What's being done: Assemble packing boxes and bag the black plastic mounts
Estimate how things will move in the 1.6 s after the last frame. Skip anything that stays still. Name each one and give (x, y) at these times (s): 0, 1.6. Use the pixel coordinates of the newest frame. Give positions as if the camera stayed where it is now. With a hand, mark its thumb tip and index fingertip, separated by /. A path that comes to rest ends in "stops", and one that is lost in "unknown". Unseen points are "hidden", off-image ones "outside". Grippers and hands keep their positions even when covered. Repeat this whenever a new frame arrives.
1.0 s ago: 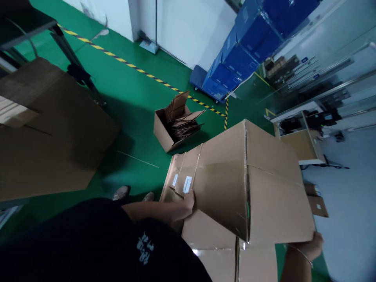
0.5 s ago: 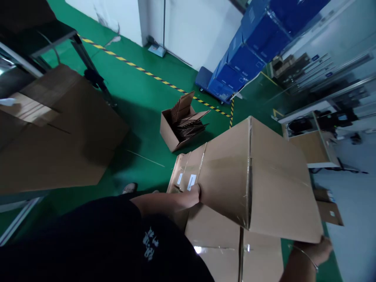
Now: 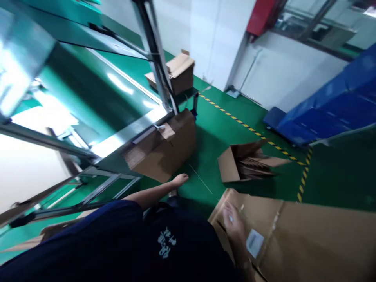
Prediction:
left hand: (191, 178)/(189, 178) (124, 207)/(121, 197)
right hand: (224, 209)/(225, 201) (162, 166)/(161, 171)

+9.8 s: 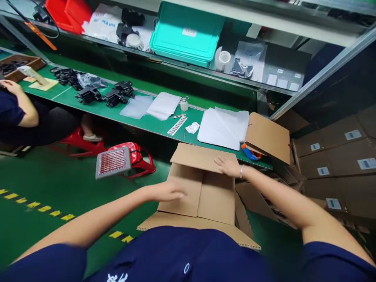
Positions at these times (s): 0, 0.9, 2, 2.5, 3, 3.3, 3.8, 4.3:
folding brown cardboard box: (199, 192) (200, 180) hidden hidden hidden (208, 182) (211, 179) (217, 181)
blue and orange tape dispenser: (251, 152) (251, 152) (253, 155) (266, 179) (202, 170) (189, 170) (191, 170) (196, 167)
left hand: (182, 200)/(189, 199) (174, 163)/(169, 155) unknown
right hand: (215, 170)/(213, 163) (236, 174)/(234, 170) (252, 155)/(255, 153) (267, 173)/(263, 173) (211, 182)/(206, 162) (199, 178)/(193, 162) (202, 178)/(195, 162) (207, 175)/(198, 164)

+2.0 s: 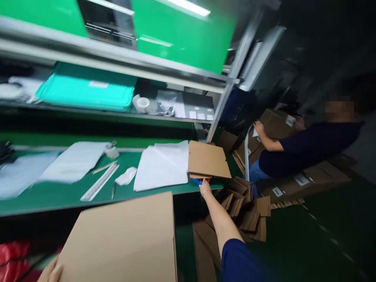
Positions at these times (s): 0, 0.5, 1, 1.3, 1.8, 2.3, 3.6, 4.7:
folding brown cardboard box: hidden hidden hidden (165, 236) (167, 230) (175, 229) stops
blue and orange tape dispenser: (199, 181) (213, 204) (107, 251) (91, 258) (100, 254) (110, 243) (160, 161) (171, 187)
right hand: (199, 180)/(202, 177) (214, 195)/(212, 196) (135, 256)/(126, 225) (121, 257)/(107, 235) (127, 253)/(113, 232) (135, 242)/(117, 233) (171, 174)/(162, 159) (177, 185)/(173, 177)

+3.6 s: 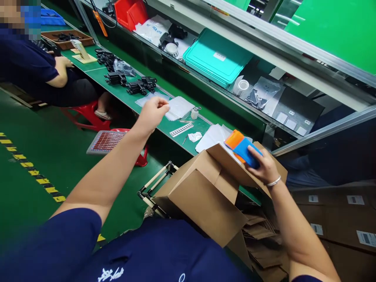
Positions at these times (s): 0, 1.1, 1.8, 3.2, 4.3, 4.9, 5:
blue and orange tape dispenser: (243, 150) (225, 172) (205, 175) stops
left hand: (169, 108)/(168, 107) (190, 135)/(188, 133) (160, 140)/(160, 141) (168, 141)/(165, 142) (179, 168)/(177, 167) (185, 165)/(186, 164) unknown
right hand: (243, 165)/(243, 148) (230, 173)/(228, 164) (209, 184)/(206, 171) stops

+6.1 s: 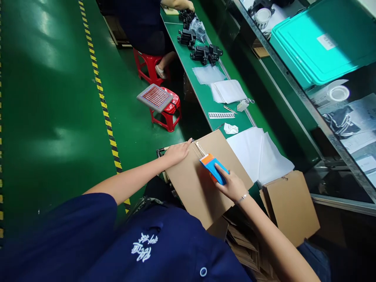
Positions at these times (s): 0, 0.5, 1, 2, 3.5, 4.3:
folding brown cardboard box: (207, 179) (208, 177) (195, 165) (196, 157) (185, 152) (185, 152)
blue and orange tape dispenser: (214, 168) (228, 193) (217, 179) (240, 252) (199, 258) (205, 240)
left hand: (187, 150)/(191, 139) (200, 161)/(207, 153) (199, 146)/(200, 136) (225, 202)/(235, 199) (240, 211)/(241, 208) (234, 197)/(239, 197)
right hand: (217, 181)/(216, 165) (231, 205)/(229, 188) (218, 191)/(218, 174) (242, 272)/(242, 248) (199, 264)/(206, 255) (189, 241)/(209, 254)

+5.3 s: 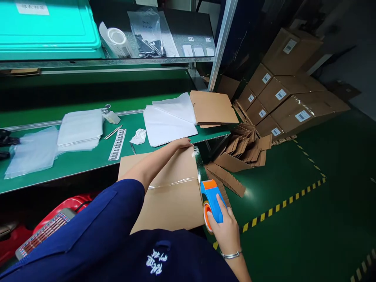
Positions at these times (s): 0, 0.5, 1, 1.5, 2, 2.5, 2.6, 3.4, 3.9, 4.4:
folding brown cardboard box: (163, 188) (161, 184) (161, 185) (159, 193) (158, 198) (158, 198) (158, 198) (165, 195) (169, 185) (164, 193)
blue and orange tape dispenser: (212, 203) outside (207, 243) outside outside (93, 274) (90, 278) (80, 259) outside outside
left hand: (195, 143)/(192, 142) (192, 145)/(189, 148) (192, 145)/(188, 148) (155, 178)/(155, 164) (116, 244)/(104, 258) unknown
right hand: (210, 210)/(217, 195) outside/(234, 277) (206, 254)/(211, 237) outside/(229, 274) outside outside/(99, 270) outside/(97, 267) (61, 280)/(93, 249) outside outside/(150, 279)

